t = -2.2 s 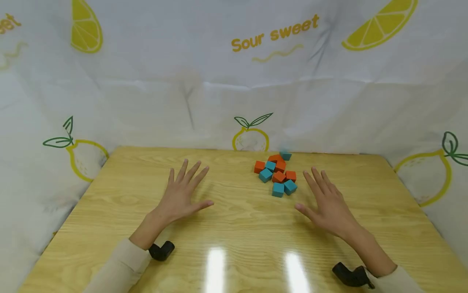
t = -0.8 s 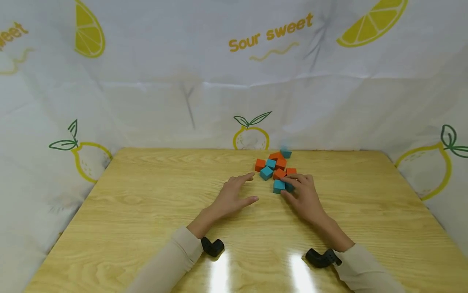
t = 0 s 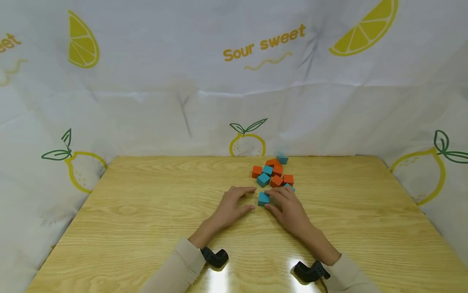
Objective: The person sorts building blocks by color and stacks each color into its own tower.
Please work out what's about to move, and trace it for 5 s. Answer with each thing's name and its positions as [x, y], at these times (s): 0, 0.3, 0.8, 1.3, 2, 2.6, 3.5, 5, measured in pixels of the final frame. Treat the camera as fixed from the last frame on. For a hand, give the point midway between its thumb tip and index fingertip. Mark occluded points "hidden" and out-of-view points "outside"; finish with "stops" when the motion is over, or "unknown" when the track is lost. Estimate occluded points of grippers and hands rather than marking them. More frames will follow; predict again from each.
blue cube block: [263, 199] [257, 201] [246, 199] [236, 197] [224, 189] stops
left hand: [261, 199] [260, 200] [250, 201] [239, 198] [227, 191] stops
right hand: [270, 201] [264, 203] [254, 201] [244, 198] [231, 190] [229, 188] [230, 187] [279, 193]

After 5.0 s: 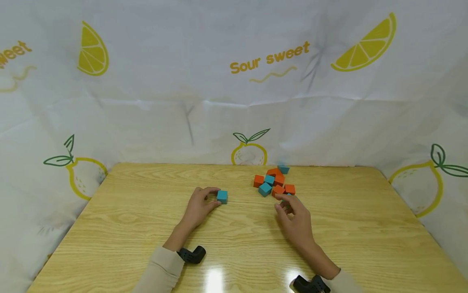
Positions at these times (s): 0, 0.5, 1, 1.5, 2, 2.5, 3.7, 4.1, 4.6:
blue cube block: [289, 200] [289, 200] [289, 201] [290, 201] [288, 198] [273, 197] [241, 194] [234, 194] [233, 194]
right hand: [281, 202] [298, 201] [296, 202] [297, 202] [295, 198] [281, 197] [248, 194] [240, 195] [239, 194]

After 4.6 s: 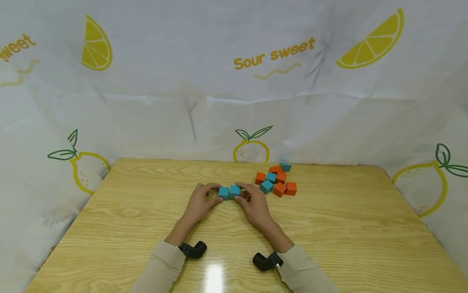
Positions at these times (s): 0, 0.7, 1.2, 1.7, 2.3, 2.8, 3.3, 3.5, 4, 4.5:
blue cube block: [266, 186] [266, 186] [266, 186] [266, 186] [266, 186] [266, 186] [265, 186] [265, 187] [259, 190] [256, 189]
right hand: [241, 191] [239, 193] [239, 193] [240, 193] [243, 189] [260, 185] [267, 184] [268, 185] [261, 187] [260, 188]

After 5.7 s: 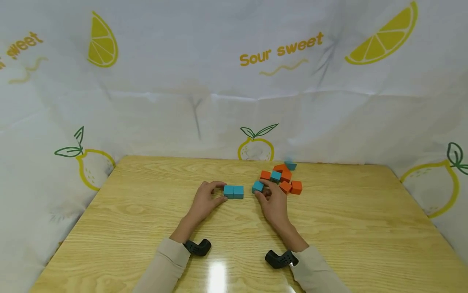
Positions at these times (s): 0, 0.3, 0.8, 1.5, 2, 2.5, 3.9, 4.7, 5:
blue cube block: [258, 187] [257, 186] [242, 184] [230, 186] stops
right hand: [263, 187] [261, 186] [247, 185] [236, 185] [236, 185] [236, 185] [237, 186] [243, 182] [257, 176]

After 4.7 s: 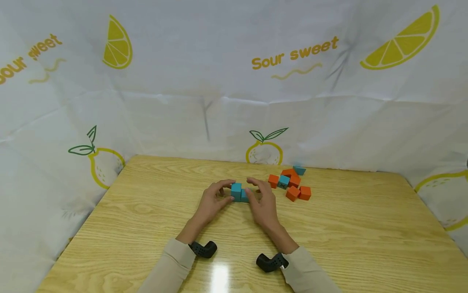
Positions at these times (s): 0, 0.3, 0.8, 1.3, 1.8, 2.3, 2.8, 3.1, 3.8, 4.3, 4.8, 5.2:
blue cube block with a dark mark: [284, 181] [284, 181] [284, 181] [284, 181] [284, 181] [283, 182] [283, 185] [283, 184] [281, 181] [273, 181] [264, 184] [255, 188]
right hand: [251, 185] [265, 180] [285, 174] [289, 176] [290, 180] [287, 182] [287, 185] [286, 184] [285, 181] [276, 182] [268, 184] [259, 187]

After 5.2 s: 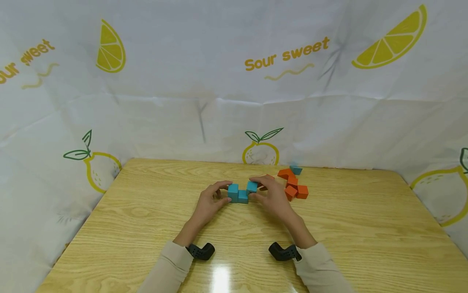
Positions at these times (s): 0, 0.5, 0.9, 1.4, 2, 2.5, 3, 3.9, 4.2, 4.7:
right hand: [255, 188] [250, 190] [248, 190] [248, 190] [247, 191] [247, 190] [261, 180] [295, 175] [297, 173] [299, 171]

